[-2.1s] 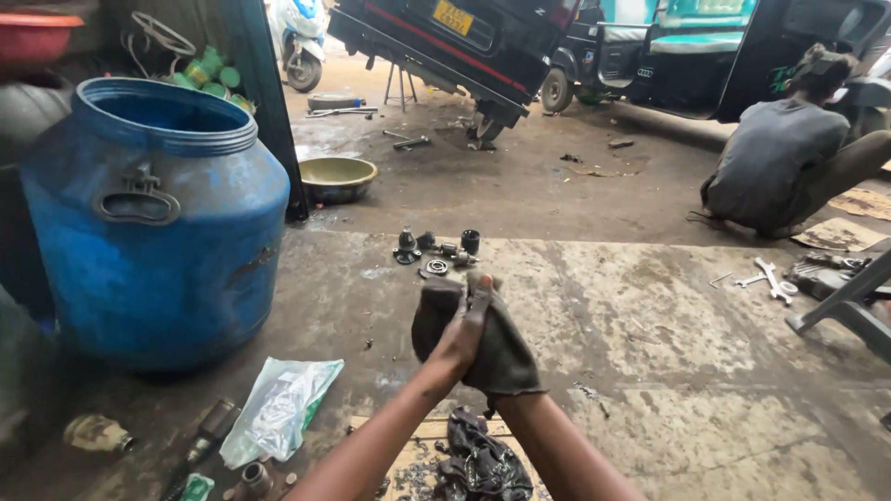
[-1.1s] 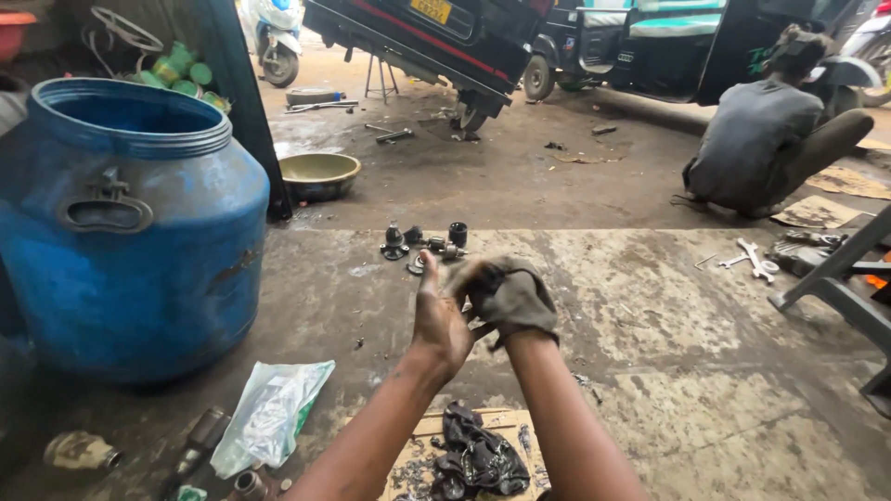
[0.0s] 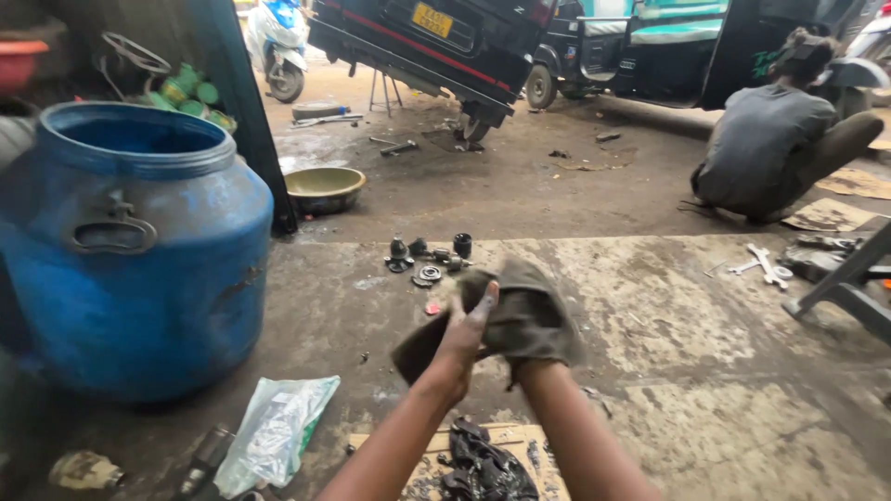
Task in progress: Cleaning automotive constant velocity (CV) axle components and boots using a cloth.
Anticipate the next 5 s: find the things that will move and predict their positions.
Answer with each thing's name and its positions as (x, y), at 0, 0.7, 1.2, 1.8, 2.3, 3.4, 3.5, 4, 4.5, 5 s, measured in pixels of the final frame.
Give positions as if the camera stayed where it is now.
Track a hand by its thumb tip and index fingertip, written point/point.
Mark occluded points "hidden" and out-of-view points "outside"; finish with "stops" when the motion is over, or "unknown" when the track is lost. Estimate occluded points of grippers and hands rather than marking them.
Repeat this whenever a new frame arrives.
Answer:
dark olive cloth rag: (518, 317) (550, 320) (407, 343) (513, 307) (566, 293) (462, 303) (445, 298) (451, 278) (498, 298) (499, 295)
left hand: (492, 289)/(459, 293) (442, 254)/(478, 274) (508, 292)/(474, 277) (484, 282)/(487, 272) (490, 278)/(551, 285) (356, 278)/(367, 277) (349, 264)/(355, 266) (309, 240)/(330, 232) (493, 273)/(443, 257) (521, 299)/(521, 314)
right hand: (478, 273)/(473, 281) (494, 258)/(463, 255) (508, 283)/(472, 277) (523, 283)/(509, 278) (518, 262)/(503, 273) (483, 322)/(471, 308) (502, 302)/(491, 299) (528, 292)/(522, 281) (477, 256)/(461, 256) (501, 271)/(491, 289)

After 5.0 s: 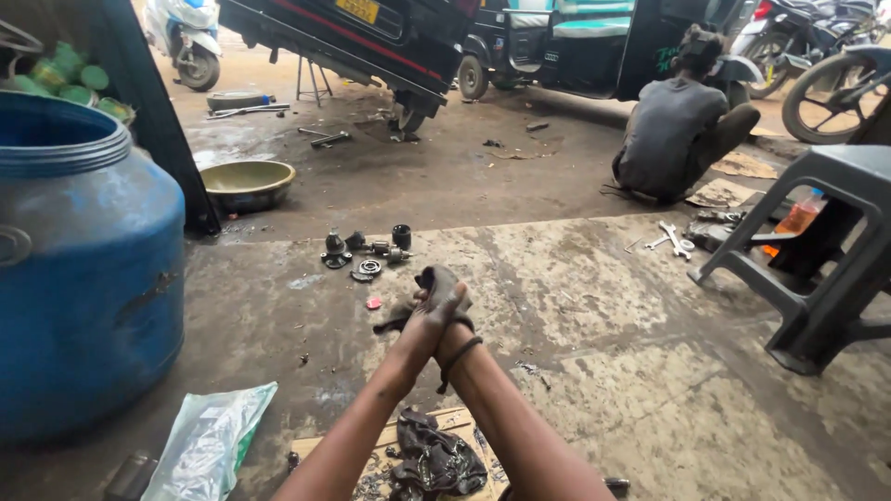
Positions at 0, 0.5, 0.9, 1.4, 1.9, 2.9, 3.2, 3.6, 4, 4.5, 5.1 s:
dark olive cloth rag: (439, 289) (507, 291) (461, 288) (436, 282) (456, 292) (376, 326) (347, 360) (334, 325) (321, 321) (294, 342) (324, 348)
left hand: (459, 291)/(460, 306) (443, 281)/(463, 295) (437, 299)/(424, 279) (296, 260)/(297, 262) (394, 286)/(380, 255) (331, 299)/(328, 252) (322, 324)/(302, 262) (321, 289)/(343, 291) (280, 282)/(294, 259) (255, 267)/(268, 249) (242, 329)/(295, 311)
right hand: (440, 266)/(431, 284) (481, 270)/(476, 278) (474, 242)/(439, 249) (455, 274)/(446, 285) (420, 298)/(404, 264) (416, 289)/(414, 282) (388, 316)/(378, 324) (380, 307)/(372, 321) (404, 282)/(420, 252) (335, 358)/(334, 352) (396, 296)/(396, 287)

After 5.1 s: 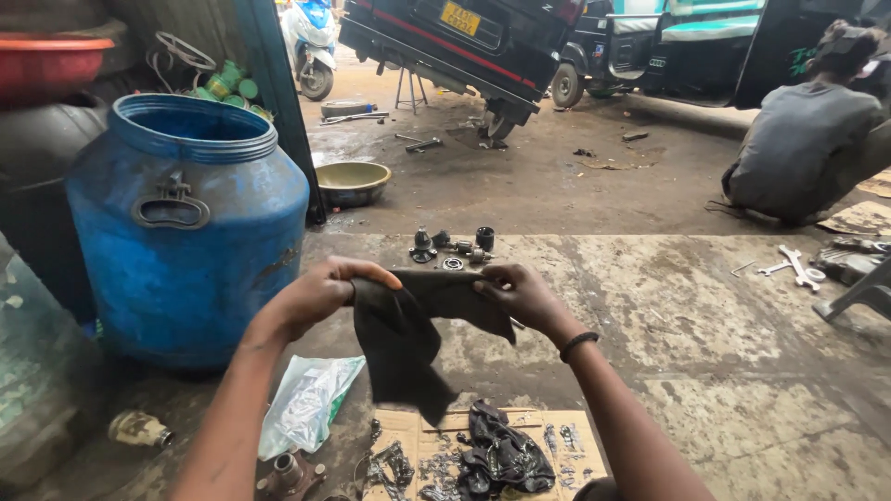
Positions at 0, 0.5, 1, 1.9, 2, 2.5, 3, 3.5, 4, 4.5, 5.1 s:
dark olive cloth rag: (411, 327) (409, 340) (384, 359) (429, 339) (432, 334) (444, 302) (420, 274) (461, 326) (491, 289) (493, 312) (414, 293)
metal CV joint housing with splined shaft: hidden hidden hidden hidden hidden hidden outside outside outside (655, 499) (644, 494)
left hand: (347, 300)/(390, 290) (399, 289)/(419, 258) (412, 289)/(408, 276) (378, 299)/(390, 280) (378, 304)/(390, 281) (449, 315)/(442, 312) (437, 262)/(446, 262) (464, 303)/(482, 301) (406, 249)/(443, 249) (461, 276)/(487, 257) (435, 311)/(447, 285)
right hand: (478, 288)/(477, 280) (463, 273)/(467, 285) (406, 308)/(391, 321) (473, 267)/(468, 244) (475, 274)/(466, 242) (488, 254)/(488, 247) (425, 281)/(414, 283) (498, 260)/(473, 254) (414, 251)/(409, 225) (467, 293)/(477, 255) outside/(629, 469)

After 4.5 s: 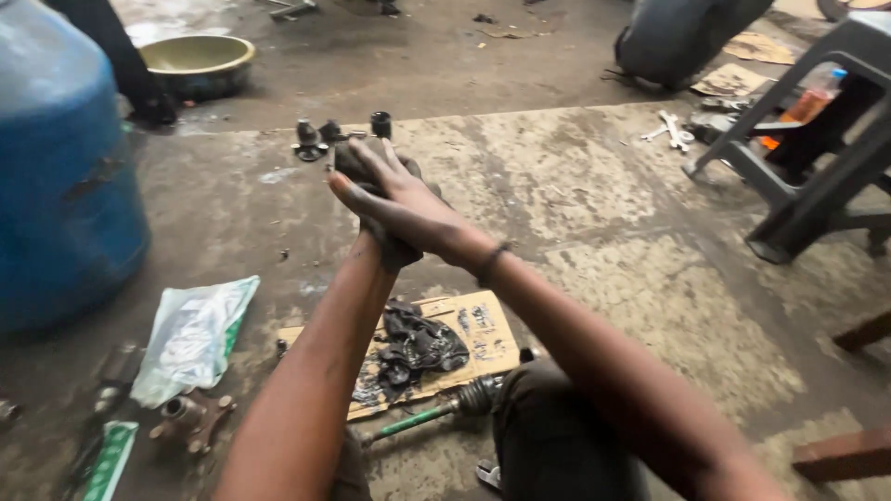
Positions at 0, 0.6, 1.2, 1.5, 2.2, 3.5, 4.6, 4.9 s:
dark olive cloth rag: (383, 209) (288, 197) (367, 279) (416, 281) (373, 271) (360, 263) (344, 269) (322, 249)
metal CV joint housing with splined shaft: (553, 366) (544, 359) (536, 293) (458, 248) (460, 242) (444, 266) (427, 260) (419, 269)
left hand: (341, 169)/(372, 144) (319, 216)/(329, 184) (382, 268)/(380, 243) (450, 260)/(432, 227) (429, 242)/(420, 240) (401, 256)/(398, 249) (326, 248)/(334, 235) (301, 236)/(298, 203)
right hand: (339, 187)/(355, 140) (543, 368)/(532, 341) (544, 318)/(528, 277) (458, 269)/(424, 214) (463, 245)/(439, 208) (456, 278)/(431, 225) (431, 291)/(429, 237) (429, 297)/(414, 244)

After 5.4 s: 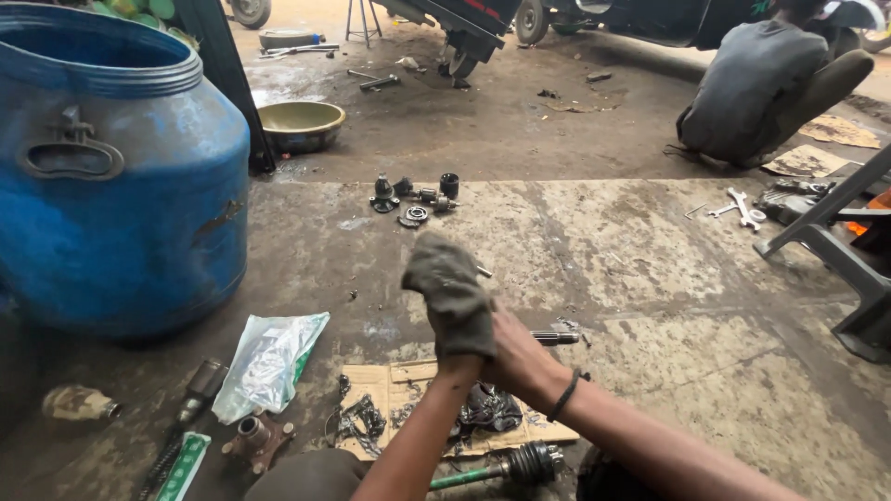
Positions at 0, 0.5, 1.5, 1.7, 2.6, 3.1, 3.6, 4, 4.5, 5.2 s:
dark olive cloth rag: (450, 295) (344, 279) (396, 310) (400, 320) (505, 322) (531, 396) (497, 309) (526, 375) (491, 382) (490, 396)
metal CV joint housing with splined shaft: (522, 338) (472, 336) (495, 281) (528, 279) (512, 289) (524, 293) (514, 282) (549, 275) (527, 291) (530, 291)
left hand: (449, 287)/(442, 281) (347, 243)/(347, 249) (426, 287)/(425, 298) (418, 285)/(418, 294) (518, 332)/(490, 323) (515, 334)/(540, 338) (515, 322)/(489, 303) (516, 298)/(544, 330) (517, 342)/(507, 337) (508, 322)/(520, 352)
right hand: (461, 341)/(456, 312) (480, 353)/(465, 307) (469, 310)/(487, 270) (502, 279)/(512, 276) (507, 250)/(510, 266) (540, 272)/(495, 274) (508, 262)/(501, 268) (563, 252)/(520, 264) (524, 260)/(505, 265) (536, 248)/(525, 258)

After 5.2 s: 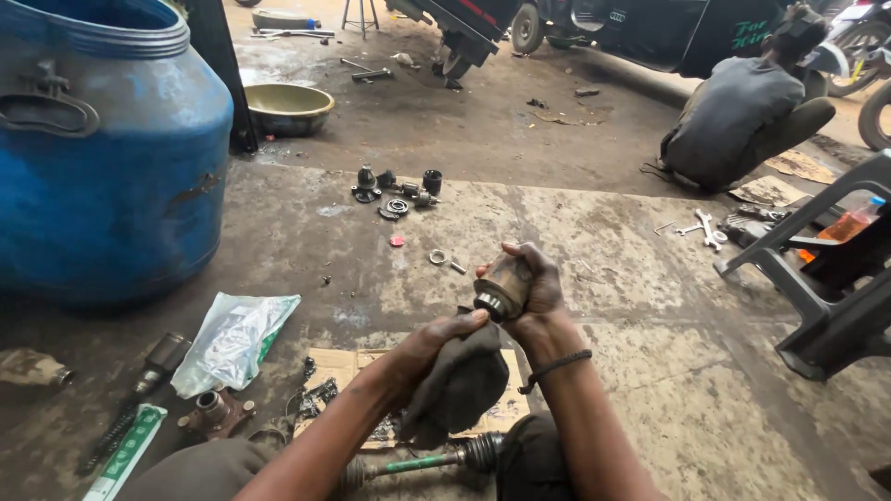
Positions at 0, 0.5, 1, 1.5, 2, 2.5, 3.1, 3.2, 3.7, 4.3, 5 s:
dark olive cloth rag: (459, 383) (394, 389) (381, 302) (473, 302) (442, 365) (460, 321) (455, 373) (439, 361) (446, 312) (482, 401) (452, 296)
metal CV joint housing with splined shaft: (505, 285) (507, 291) (518, 292) (515, 296) (507, 301) (500, 304) (500, 303) (502, 302) (495, 301) (508, 289) (485, 272)
left hand: (481, 312)/(491, 342) (446, 351)/(435, 360) (379, 232)/(366, 230) (483, 325)/(479, 294) (469, 331)/(468, 326) (449, 353)/(462, 315) (487, 338)/(461, 329) (468, 304)/(456, 311) (496, 354)/(464, 315) (478, 323)/(488, 333) (479, 303)/(458, 299)
right hand: (513, 244)/(502, 253) (520, 251)/(513, 257) (533, 249)/(530, 262) (527, 247)/(524, 265) (517, 251)/(500, 268) (506, 254)/(504, 271) (511, 253)/(511, 275) (521, 251)/(516, 271) (514, 246)/(494, 274) (516, 259)/(493, 262) (515, 241)/(494, 247)

